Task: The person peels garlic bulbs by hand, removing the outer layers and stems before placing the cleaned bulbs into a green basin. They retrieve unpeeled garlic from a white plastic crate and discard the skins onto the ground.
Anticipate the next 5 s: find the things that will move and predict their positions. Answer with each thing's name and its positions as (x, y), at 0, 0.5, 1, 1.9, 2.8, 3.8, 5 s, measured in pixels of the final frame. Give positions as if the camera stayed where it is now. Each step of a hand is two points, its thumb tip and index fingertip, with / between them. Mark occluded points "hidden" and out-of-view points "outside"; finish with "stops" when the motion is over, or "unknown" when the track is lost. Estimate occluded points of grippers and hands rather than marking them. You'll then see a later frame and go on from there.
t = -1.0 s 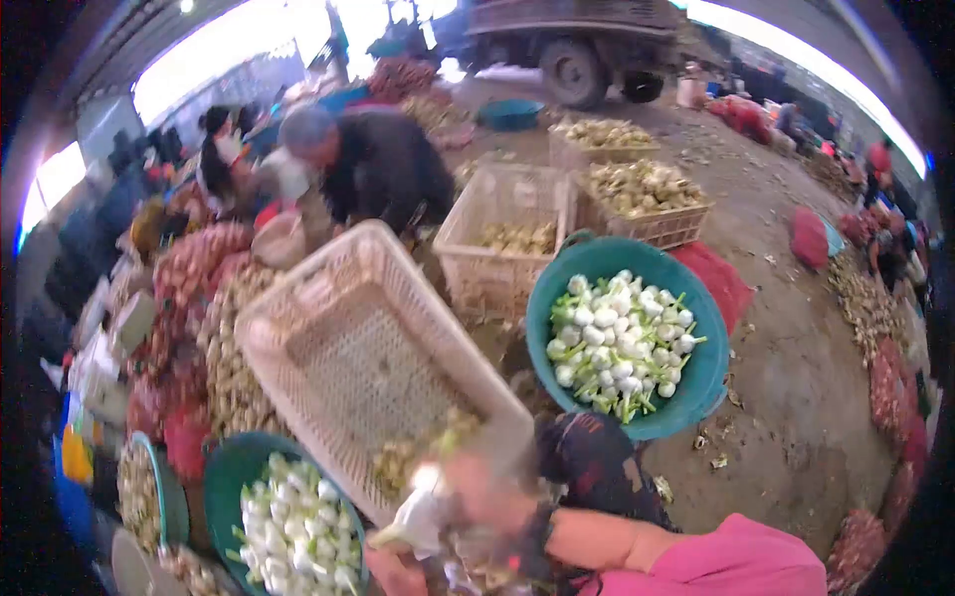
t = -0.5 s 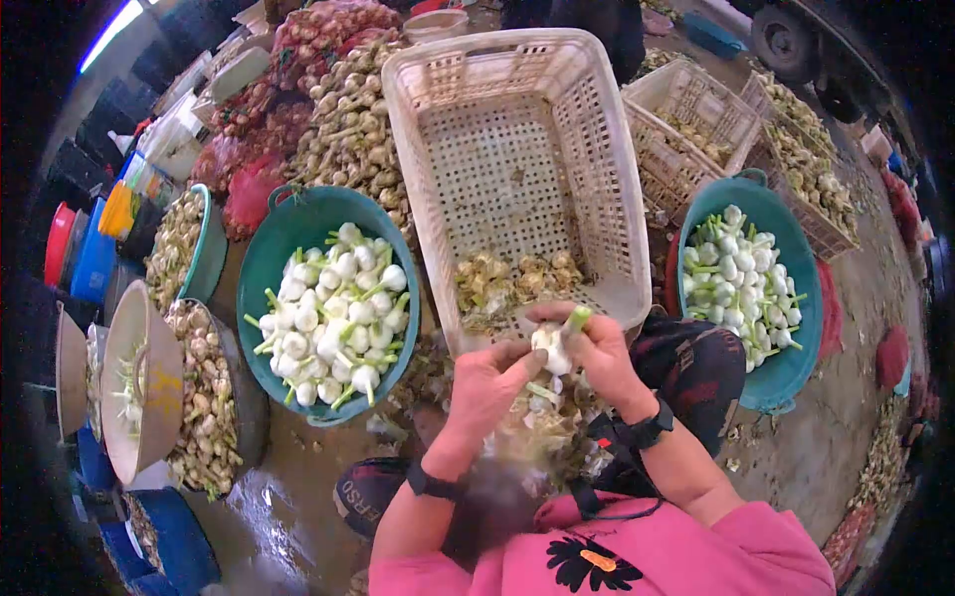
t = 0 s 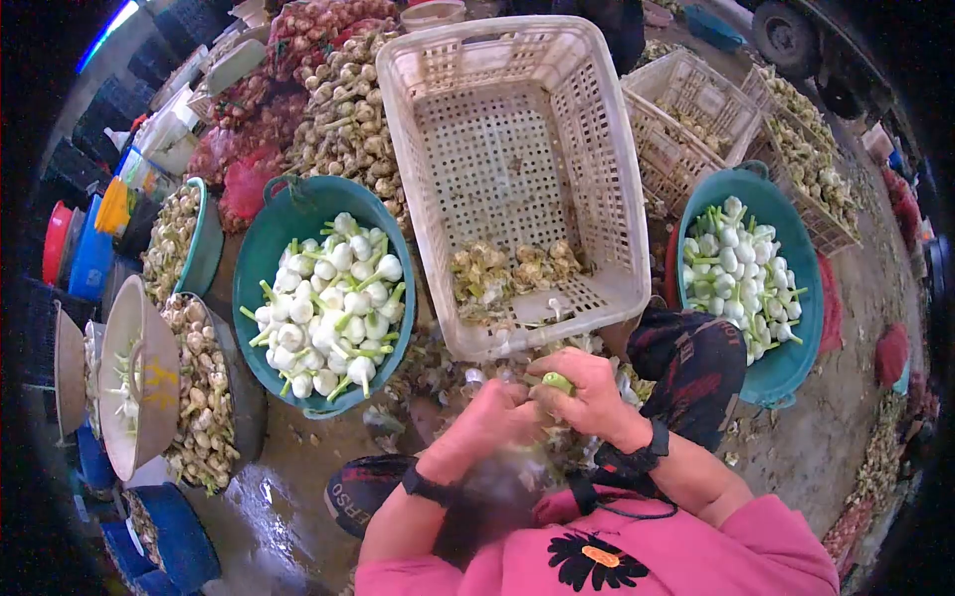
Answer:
garlic bulb with green stem: (552, 393) (583, 358) (569, 332) (466, 332) hidden hidden hidden
left hand: (544, 403)/(543, 419) (527, 380)/(519, 382) (558, 367)/(550, 348) (485, 333)/(471, 310) (510, 356)/(515, 349) (535, 368)/(534, 358) (440, 330)/(465, 311)
right hand: (537, 394)/(537, 372) (601, 306)/(565, 328) (595, 276)/(545, 289) (485, 312)/(469, 301) (478, 284)/(458, 270) (494, 275)/(480, 272) (496, 366)/(495, 310)

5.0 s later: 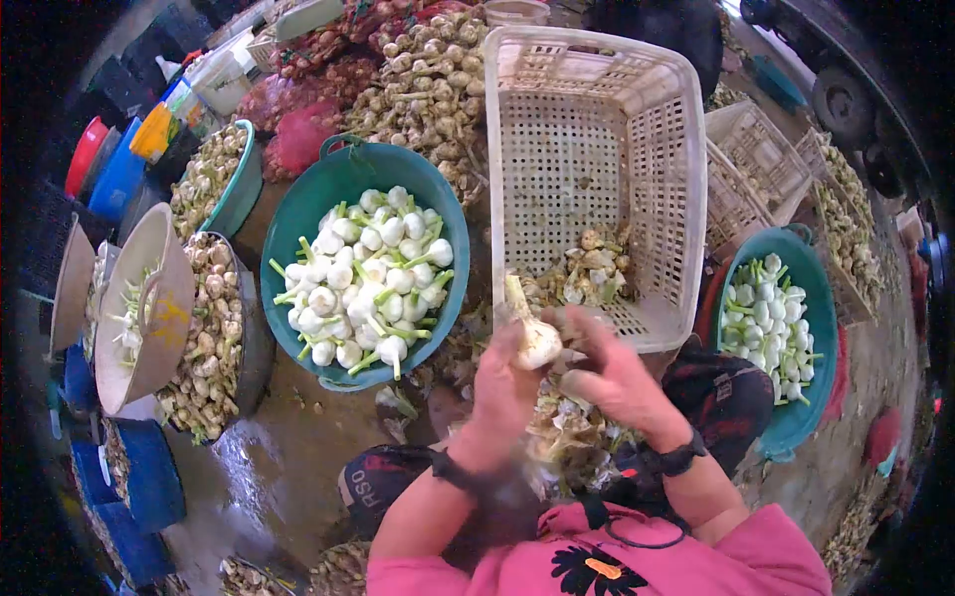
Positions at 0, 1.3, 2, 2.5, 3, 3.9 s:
garlic bulb with green stem: (534, 341) (563, 340) (619, 328) (592, 363) (594, 358) (536, 238)
left hand: (513, 327)/(540, 314) (525, 352)/(518, 330) (589, 408)/(582, 387) (578, 384)/(572, 394) (580, 378)/(582, 388) (577, 412)/(579, 401)
right hand: (566, 373)/(569, 318) (574, 370)/(586, 327) (645, 302)/(617, 296) (583, 364)/(576, 347) (586, 355)/(582, 341) (567, 200)/(535, 206)

